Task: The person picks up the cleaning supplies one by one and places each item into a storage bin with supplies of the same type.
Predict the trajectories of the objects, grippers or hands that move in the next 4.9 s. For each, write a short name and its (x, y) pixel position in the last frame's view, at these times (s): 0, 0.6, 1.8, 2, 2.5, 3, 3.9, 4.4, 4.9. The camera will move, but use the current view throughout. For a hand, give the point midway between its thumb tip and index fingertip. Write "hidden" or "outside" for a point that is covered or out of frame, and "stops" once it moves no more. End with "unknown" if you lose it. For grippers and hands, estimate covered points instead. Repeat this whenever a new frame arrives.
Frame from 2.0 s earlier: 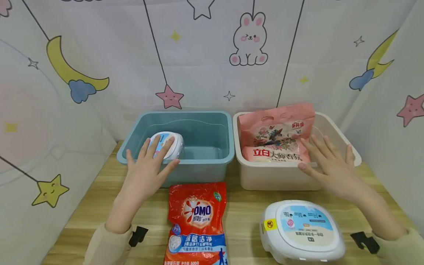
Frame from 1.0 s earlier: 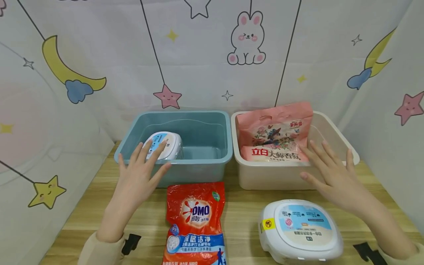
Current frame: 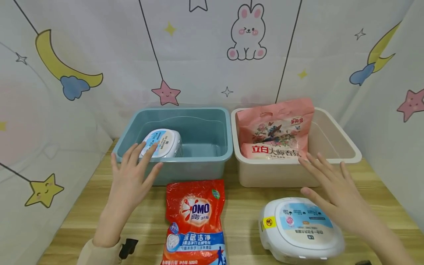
left hand: (157, 156) (155, 158) (148, 160) stops
right hand: (295, 174) (297, 184) (295, 202) (294, 204) (290, 210) (291, 219) (293, 225) (292, 227) (290, 229)

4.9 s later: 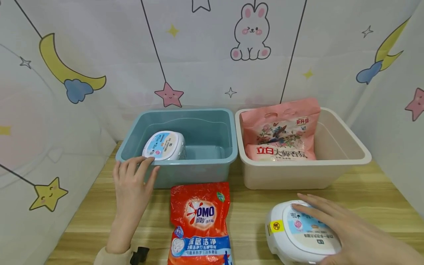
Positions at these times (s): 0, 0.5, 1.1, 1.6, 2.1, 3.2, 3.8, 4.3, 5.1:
white laundry pod tub with blue label: (309, 233) (309, 233) (308, 232) (308, 233) (309, 233) (308, 233) (306, 231) (304, 228) (302, 224)
right hand: (299, 233) (295, 233) (293, 232) (292, 234) (292, 232) (290, 230) (291, 228) (290, 225) (287, 222)

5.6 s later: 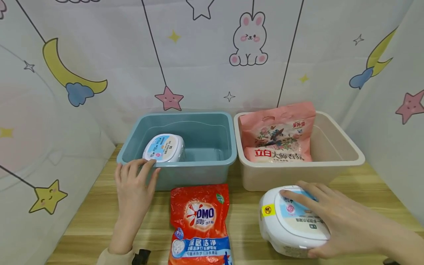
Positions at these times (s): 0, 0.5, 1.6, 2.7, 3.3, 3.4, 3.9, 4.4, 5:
white laundry pod tub with blue label: (301, 222) (300, 220) (295, 216) (287, 211) (282, 208) (281, 208) (277, 205) (275, 199) (269, 188)
right hand: (286, 220) (286, 218) (280, 213) (271, 208) (268, 206) (267, 205) (262, 203) (261, 197) (256, 184)

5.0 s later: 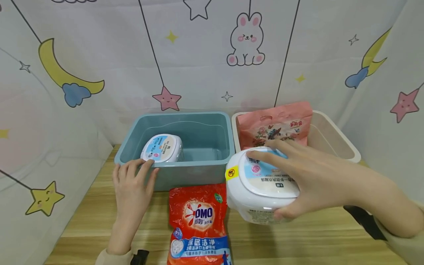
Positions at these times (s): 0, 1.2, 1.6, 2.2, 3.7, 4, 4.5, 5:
white laundry pod tub with blue label: (267, 186) (253, 173) (250, 172) (241, 161) (232, 145) (232, 141) (229, 134) (225, 131)
right hand: (254, 183) (239, 167) (236, 165) (226, 154) (214, 135) (214, 130) (210, 121) (207, 115)

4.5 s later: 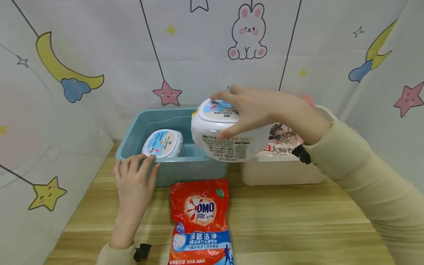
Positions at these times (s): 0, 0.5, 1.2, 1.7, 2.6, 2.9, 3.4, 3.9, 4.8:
white laundry pod tub with blue label: (231, 130) (227, 126) (223, 123) (223, 117) (220, 109) (218, 109) (213, 113) (208, 121) (206, 128)
right hand: (211, 117) (208, 111) (204, 107) (203, 99) (204, 87) (204, 87) (203, 87) (198, 97) (194, 109)

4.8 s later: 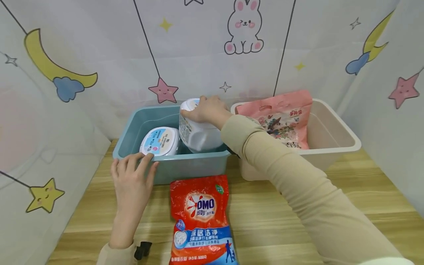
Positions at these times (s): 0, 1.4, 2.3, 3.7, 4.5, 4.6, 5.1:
white laundry pod tub with blue label: (203, 125) (200, 133) (200, 137) (202, 139) stops
right hand: (191, 106) (188, 116) (188, 121) (189, 128) (188, 135) stops

